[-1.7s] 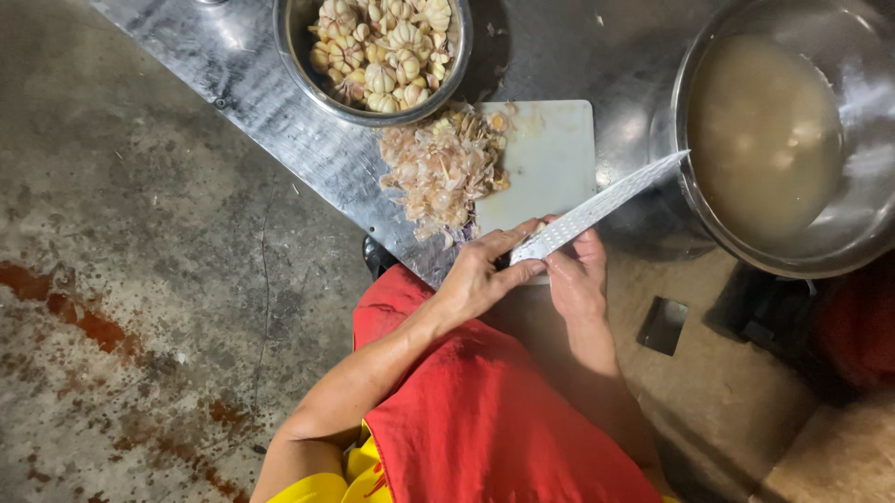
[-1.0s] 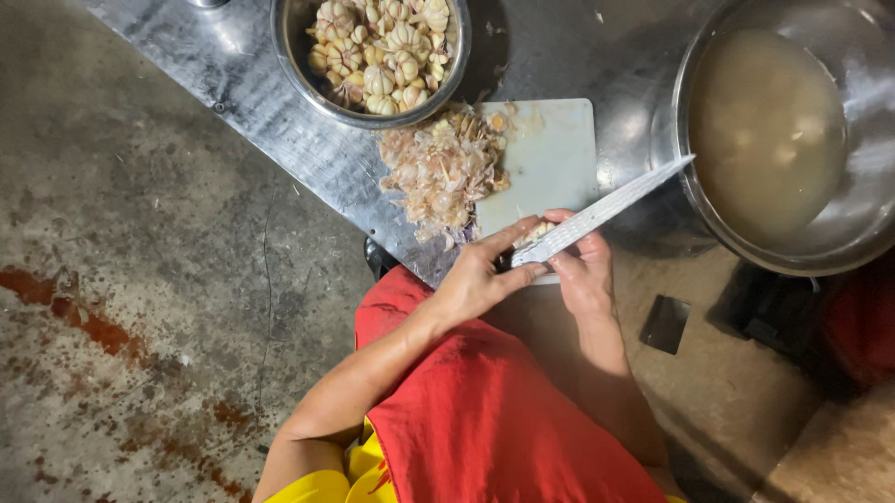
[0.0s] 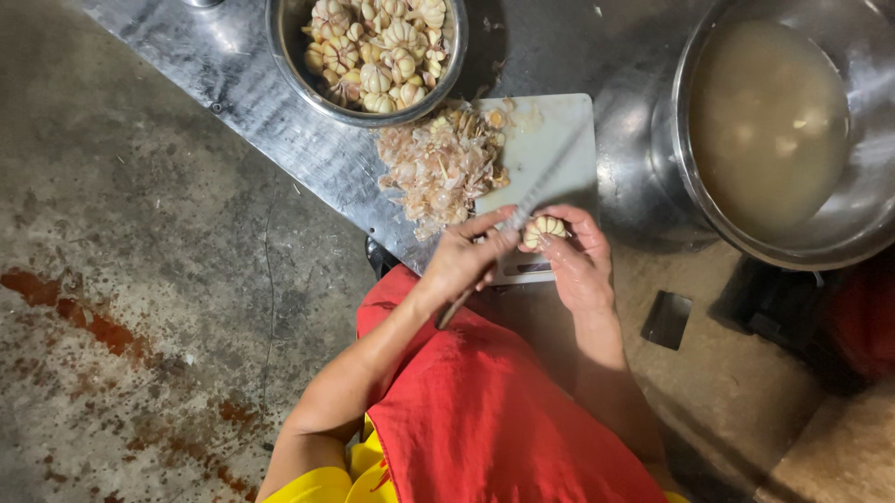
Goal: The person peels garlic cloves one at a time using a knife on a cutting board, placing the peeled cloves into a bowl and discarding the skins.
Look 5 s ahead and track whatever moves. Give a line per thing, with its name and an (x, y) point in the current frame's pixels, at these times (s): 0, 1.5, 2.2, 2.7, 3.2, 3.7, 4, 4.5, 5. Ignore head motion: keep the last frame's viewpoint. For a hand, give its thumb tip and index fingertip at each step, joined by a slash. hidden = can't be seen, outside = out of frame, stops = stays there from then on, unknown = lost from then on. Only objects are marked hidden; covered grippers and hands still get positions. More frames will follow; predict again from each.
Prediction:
long kitchen knife: (517, 219) (518, 216) (559, 228) (562, 230) (524, 223) (559, 237) (505, 206) (562, 222) (508, 219)
left hand: (512, 234)/(516, 212) (496, 227)/(515, 231) (535, 263)/(533, 225) (542, 266)/(537, 220) (510, 237)/(510, 211) (528, 270)/(532, 231) (503, 221)/(514, 207) (540, 260)/(538, 215) (502, 220)/(511, 208)

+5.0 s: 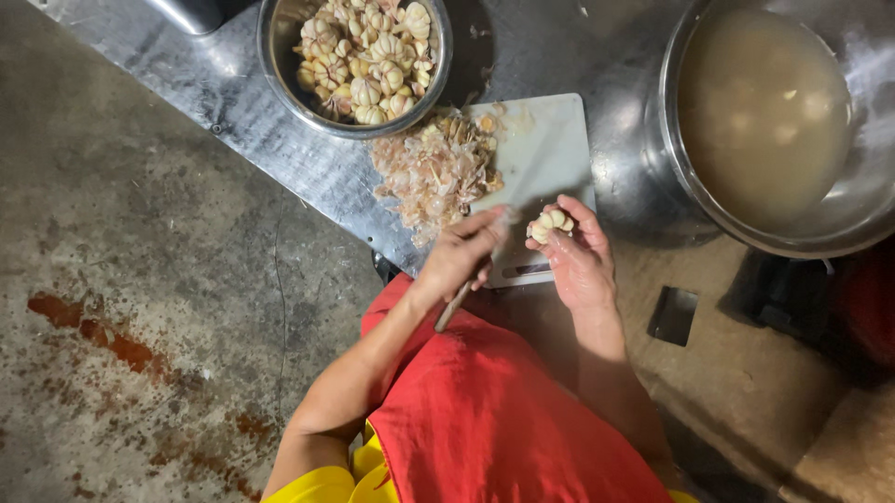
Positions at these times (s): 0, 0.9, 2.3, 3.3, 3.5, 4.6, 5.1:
long kitchen knife: (506, 221) (461, 203) (503, 253) (477, 238) (474, 244) (476, 243) (486, 237)
small garlic bulb: (551, 225) (532, 217) hidden hidden hidden hidden hidden
small garlic bulb: hidden hidden (725, 140) (515, 222) (515, 227) (512, 215) (511, 215)
left hand: (500, 223)/(510, 210) (451, 204)/(465, 220) (488, 281)/(493, 274) (458, 273)/(465, 255) (455, 278)/(463, 259) (448, 281)/(451, 265) (460, 272)/(457, 264)
right hand: (557, 233)/(564, 205) (540, 216)/(540, 196) (712, 161)/(733, 135) (519, 228)/(527, 218) (524, 227)/(527, 220) (513, 225)/(524, 208) (515, 223)/(523, 208)

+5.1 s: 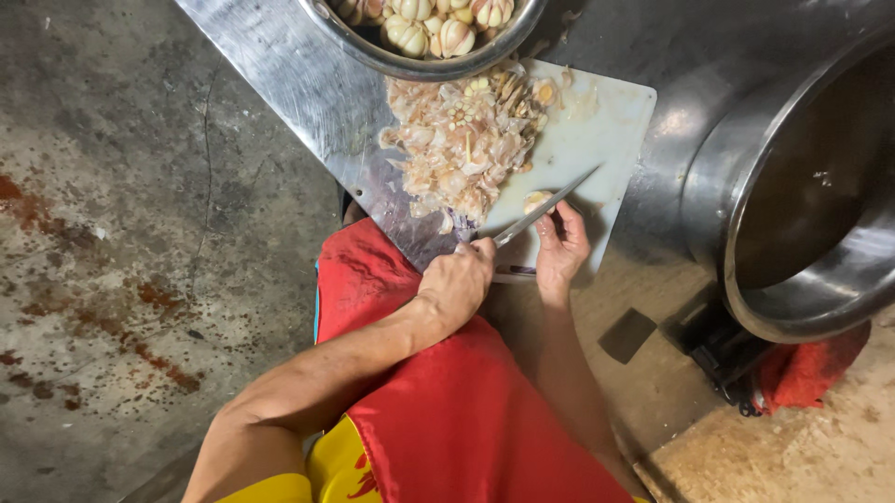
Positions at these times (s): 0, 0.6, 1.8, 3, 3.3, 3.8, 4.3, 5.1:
long kitchen knife: (510, 231) (527, 202) (571, 253) (531, 251) (590, 271) (591, 276) (540, 247) (592, 283)
small garlic bulb: (538, 203) (541, 200) (552, 233) (572, 265) (587, 250) (581, 253) (568, 269) (580, 266)
left hand: (470, 261)/(468, 251) (497, 229)/(494, 217) (542, 290)/(532, 233) (538, 263)/(548, 230) (557, 307)/(565, 251) (556, 314)/(566, 259) (536, 274)/(543, 238) (552, 310)/(571, 270)
right hand: (540, 215)/(553, 199) (538, 214)/(552, 198) (560, 261)/(576, 228) (577, 275)/(593, 252) (573, 270)/(592, 237) (569, 283)/(583, 248) (566, 278)/(582, 252) (577, 281)/(594, 260)

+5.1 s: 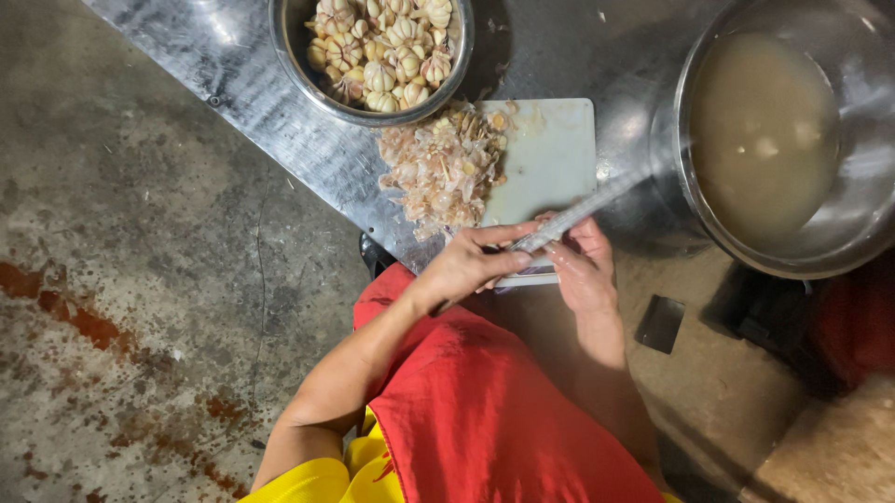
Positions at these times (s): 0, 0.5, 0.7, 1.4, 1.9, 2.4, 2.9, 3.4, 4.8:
long kitchen knife: (552, 229) (565, 229) (545, 219) (547, 217) (566, 228) (566, 228) (539, 218) (508, 209) (479, 203)
small garlic bulb: (547, 228) (546, 224) (553, 236) (551, 233) (552, 220) (547, 223) (554, 228) (544, 232) (526, 212)
left hand: (524, 258)/(535, 226) (539, 271)/(535, 217) (531, 251)/(530, 216) (524, 246)/(528, 217) (541, 267)/(541, 222) (539, 267)/(533, 218) (524, 250)/(526, 210) (512, 230)/(514, 205) (477, 220)/(473, 215)
right hand: (549, 242)/(557, 219) (555, 244)/(559, 212) (551, 244)/(557, 219) (549, 243)/(555, 216) (555, 240)/(567, 212) (558, 234)/(568, 215) (555, 238)/(562, 215) (548, 242)/(555, 218) (523, 214)/(530, 193)

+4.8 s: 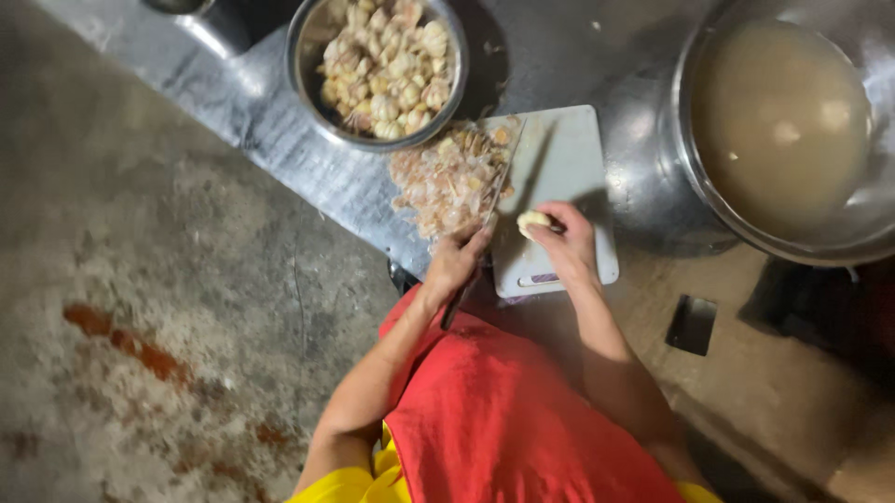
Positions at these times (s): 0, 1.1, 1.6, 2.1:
long kitchen knife: (488, 219) (521, 262) (507, 233) (493, 244)
small garlic bulb: hidden hidden (803, 145) (535, 225)
left hand: (485, 236)/(484, 231) (512, 277)/(515, 279) (494, 265)/(496, 257) (485, 266)/(478, 265)
right hand: (529, 226)/(535, 206) (748, 181)/(763, 150) (761, 151)/(786, 128) (534, 234)/(546, 210)

